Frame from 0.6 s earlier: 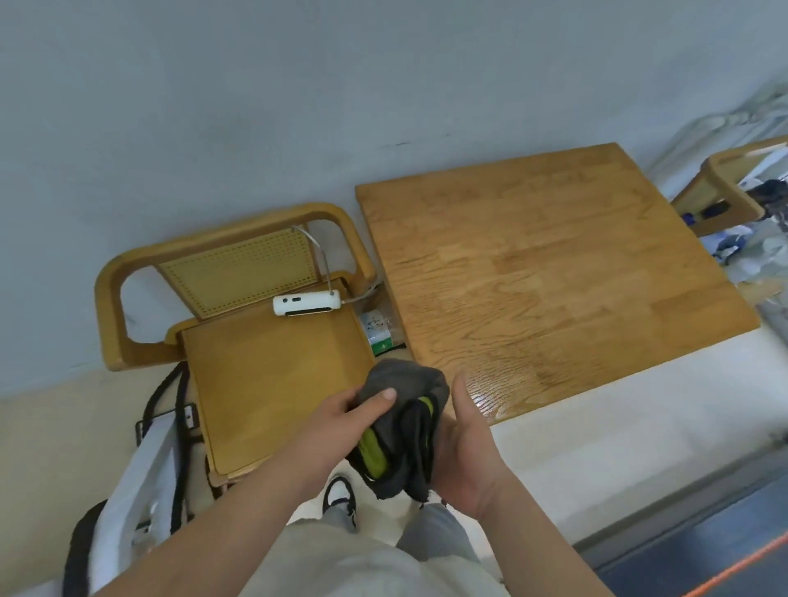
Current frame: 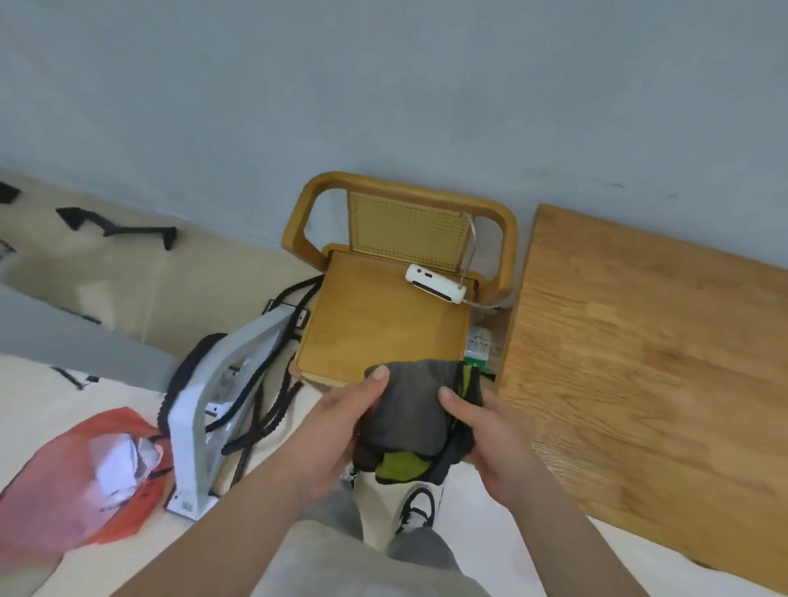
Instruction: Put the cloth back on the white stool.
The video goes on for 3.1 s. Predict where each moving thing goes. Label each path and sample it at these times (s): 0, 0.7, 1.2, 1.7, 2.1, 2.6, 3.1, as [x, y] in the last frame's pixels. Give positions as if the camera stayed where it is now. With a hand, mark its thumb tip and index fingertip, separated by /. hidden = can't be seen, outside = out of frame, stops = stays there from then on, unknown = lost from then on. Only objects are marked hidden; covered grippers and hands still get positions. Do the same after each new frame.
gray and green cloth: [415, 420] [105, 530] outside outside outside outside outside
left hand: [391, 376]/[403, 397] [51, 551]/[65, 515] outside outside outside outside outside
right hand: [439, 390]/[433, 374] [116, 448]/[111, 460] outside outside outside outside outside

